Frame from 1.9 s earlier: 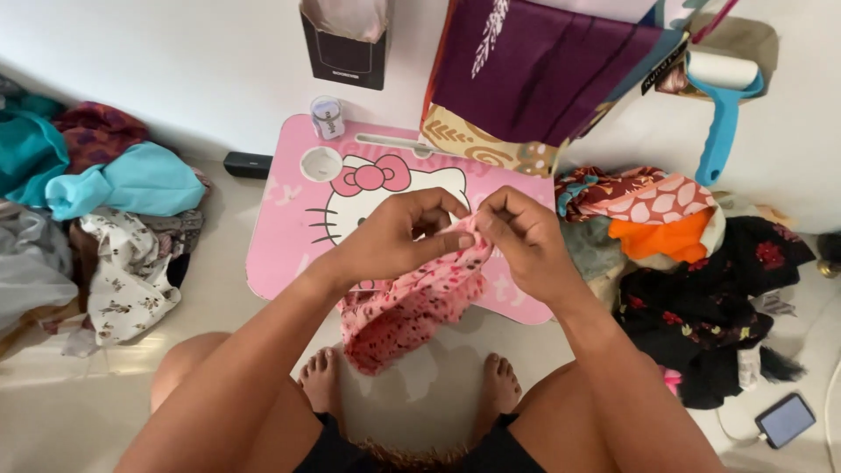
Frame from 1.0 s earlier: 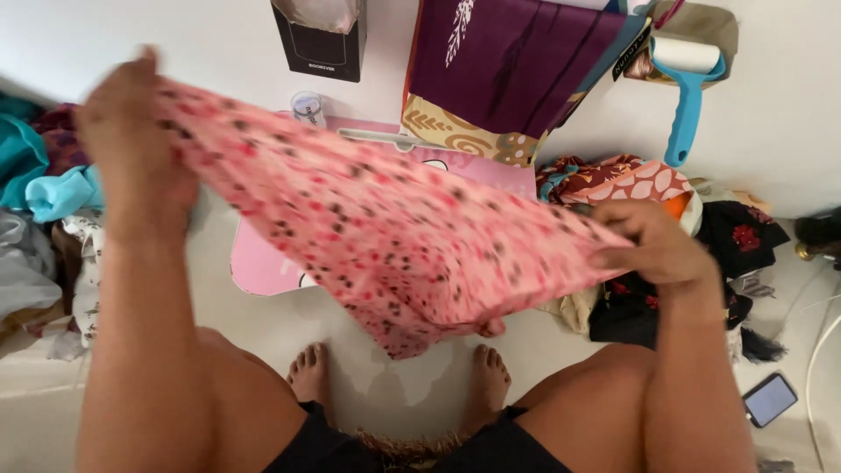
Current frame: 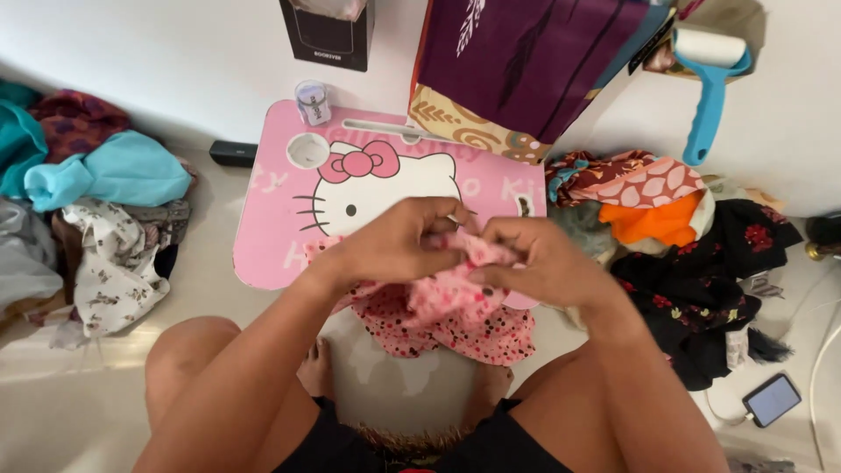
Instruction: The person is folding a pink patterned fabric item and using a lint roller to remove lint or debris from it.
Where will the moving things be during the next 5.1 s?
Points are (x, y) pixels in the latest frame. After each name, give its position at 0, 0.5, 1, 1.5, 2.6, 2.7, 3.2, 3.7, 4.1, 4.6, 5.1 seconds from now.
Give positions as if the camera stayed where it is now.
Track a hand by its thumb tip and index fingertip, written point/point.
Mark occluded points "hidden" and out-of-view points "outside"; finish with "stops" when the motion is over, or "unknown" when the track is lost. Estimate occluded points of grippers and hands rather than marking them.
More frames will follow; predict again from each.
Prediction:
pink fabric with red and brown dots: (440, 305) (427, 283) (469, 254) (482, 269) (429, 295) (426, 300) (392, 267) (381, 299) (400, 298) (414, 301) (418, 288)
left hand: (449, 260)/(474, 233) (422, 249)/(417, 243) (435, 208)/(422, 234) (358, 216)/(357, 214) (418, 224)/(443, 193) (423, 226)/(437, 186) (388, 206)/(406, 179) (366, 180)/(381, 156) (399, 211)/(433, 187) (395, 216)/(378, 228) (418, 228)/(412, 200)
right hand: (478, 280)/(484, 270) (533, 209)/(534, 206) (663, 155)/(659, 147) (681, 250)/(723, 217) (462, 233)/(452, 228) (442, 246)/(433, 244) (395, 335)/(372, 327) (367, 470)/outside (439, 266)/(430, 253) (441, 247)/(439, 245) (489, 227)/(492, 217)

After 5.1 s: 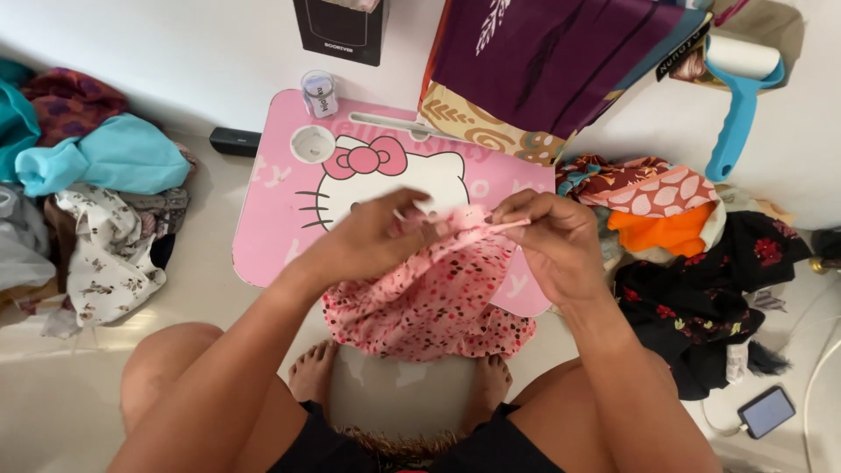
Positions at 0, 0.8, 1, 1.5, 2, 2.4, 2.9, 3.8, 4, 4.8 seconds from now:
pink fabric with red and brown dots: (431, 296) (434, 303) (436, 310) (434, 311) (436, 299) (455, 261) (452, 261) (430, 241) (431, 240) (416, 238)
left hand: (436, 234)/(427, 202) (440, 223)/(462, 215) (450, 231)/(468, 225) (462, 238)/(469, 227) (429, 246)/(431, 232) (312, 219)/(309, 217) (218, 204)/(246, 170) (158, 116)/(157, 104) (168, 124)/(170, 108) (123, 135)/(122, 122)
right hand: (509, 234)/(512, 224) (475, 239)/(478, 228) (470, 235)/(472, 225) (470, 236)/(475, 228) (507, 231)/(518, 226) (767, 206)/(787, 202) (763, 188)/(783, 175) (744, 179)/(755, 175) (755, 177)/(767, 175) (801, 186)/(813, 178)

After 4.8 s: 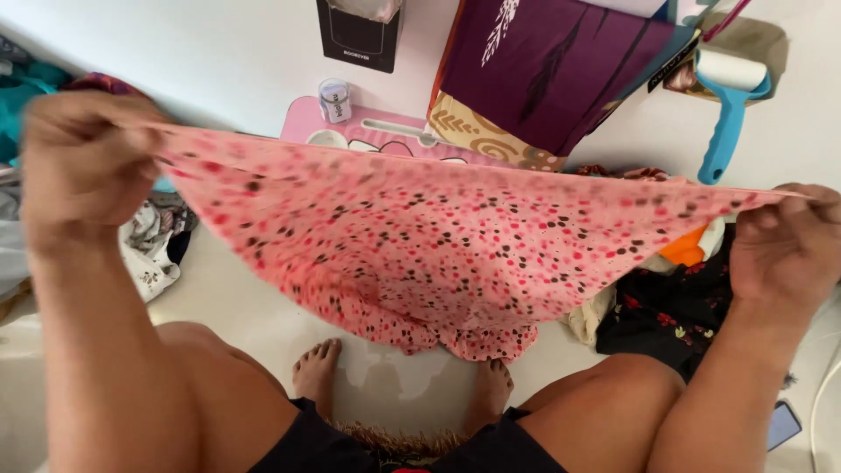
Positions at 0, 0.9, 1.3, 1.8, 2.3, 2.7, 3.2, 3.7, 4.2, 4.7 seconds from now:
pink fabric with red and brown dots: (420, 239) (429, 226) (428, 280) (428, 303) (424, 297) (412, 292) (374, 264) (358, 252) stops
left hand: (157, 135)/(158, 123) (173, 96)/(170, 89) (403, 190)/(394, 136) (457, 221)/(461, 216) (445, 203)/(447, 201) (430, 195)/(431, 190) (272, 128)/(275, 123) (192, 106)/(192, 105) (183, 99)/(185, 102) (164, 94)/(169, 96)
right hand: (791, 201)/(801, 194) (740, 197)/(751, 184) (522, 215)/(526, 201) (470, 221)/(480, 202) (448, 243)/(462, 230) (430, 263)/(450, 262) (437, 286)/(438, 279) (464, 279)/(462, 273) (477, 272)/(474, 263) (479, 268)/(484, 254)

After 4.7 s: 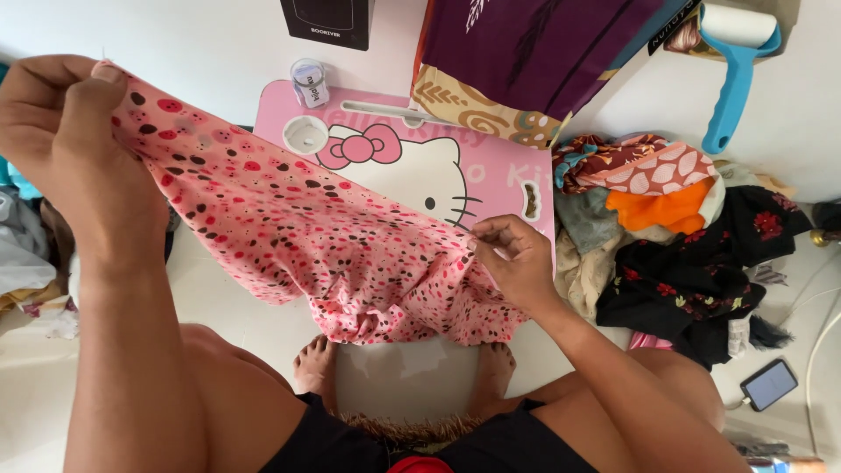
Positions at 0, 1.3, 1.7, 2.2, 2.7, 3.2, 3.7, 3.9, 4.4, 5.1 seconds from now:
pink fabric with red and brown dots: (342, 239) (429, 304) (412, 289) (391, 273) (367, 256) (352, 252) (357, 246) (369, 254) (420, 306) (397, 274)
left hand: (99, 82)/(105, 84) (437, 246)/(441, 245) (411, 224)/(420, 217) (361, 189)/(376, 182) (276, 140)/(287, 134) (228, 120)/(233, 119) (221, 124)/(225, 122) (258, 175)/(255, 169) (444, 260)/(463, 248) (383, 219)/(395, 219)
right hand: (472, 247)/(477, 232) (455, 251)/(463, 227) (445, 257)/(450, 237) (436, 259)/(443, 244) (452, 265)/(452, 258) (464, 259)/(467, 256) (485, 243)/(490, 222) (499, 241)/(507, 219) (463, 271)/(469, 232) (459, 266)/(461, 235)

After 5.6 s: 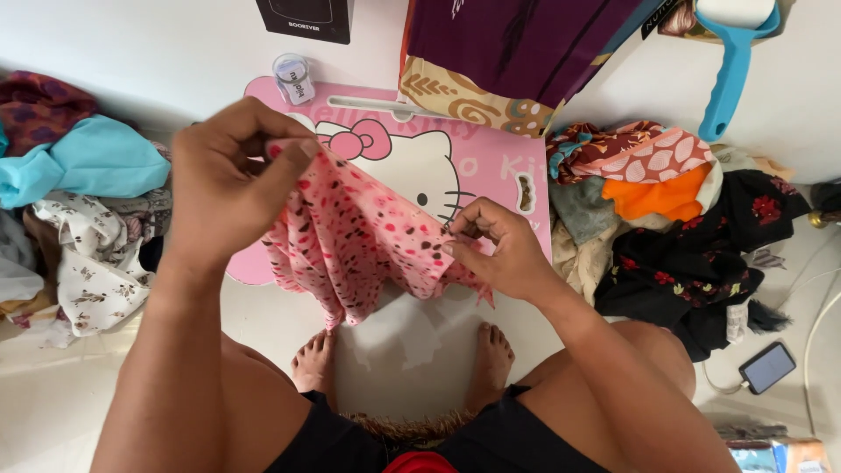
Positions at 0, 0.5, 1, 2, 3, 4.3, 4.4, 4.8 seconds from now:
pink fabric with red and brown dots: (361, 239) (355, 238) (351, 232) (389, 266) (374, 249) (359, 234) stops
left hand: (303, 150)/(306, 145) (283, 135)/(283, 132) (269, 132)/(273, 127) (393, 221)/(394, 185) (329, 174)/(340, 166) (260, 134)/(268, 136) (260, 134)/(268, 135) (263, 138)/(273, 142)
right hand: (450, 250)/(458, 236) (451, 247)/(458, 238) (460, 237)/(468, 232) (469, 240)/(469, 235) (480, 245)/(481, 224) (511, 212)/(529, 190) (510, 212)/(530, 188) (514, 217)/(524, 206)

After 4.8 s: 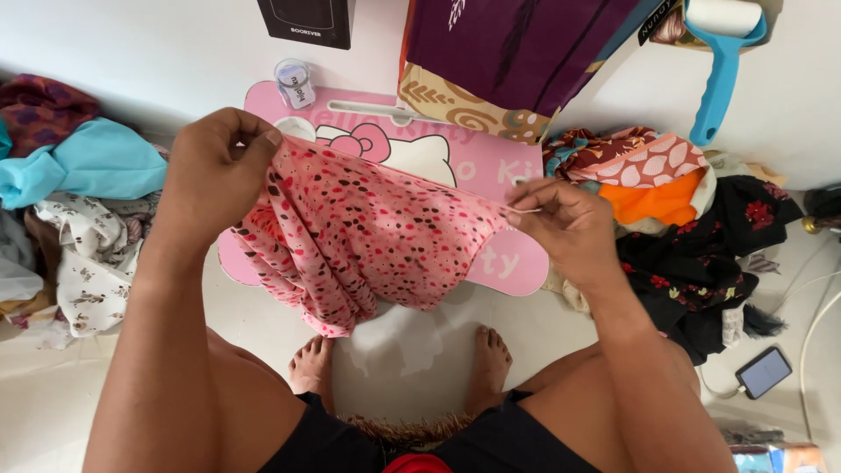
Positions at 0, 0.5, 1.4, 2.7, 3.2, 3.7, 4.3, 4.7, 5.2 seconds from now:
pink fabric with red and brown dots: (357, 234) (377, 237) (355, 262) (414, 292) (419, 295) (415, 294) (425, 287) (478, 272) (488, 276)
left hand: (266, 140)/(276, 144) (297, 157)/(298, 159) (431, 210)/(421, 149) (451, 241)/(457, 229) (462, 241)/(468, 235) (455, 235)/(458, 231) (426, 266)/(425, 262) (366, 283)/(351, 269) (315, 245)/(295, 233)
right hand: (512, 218)/(522, 207) (520, 206)/(531, 199) (434, 220)/(432, 230) (476, 226)/(473, 224) (477, 236)/(477, 235) (471, 233)/(475, 241) (539, 226)/(545, 220) (687, 224)/(698, 214) (755, 236)/(763, 231)

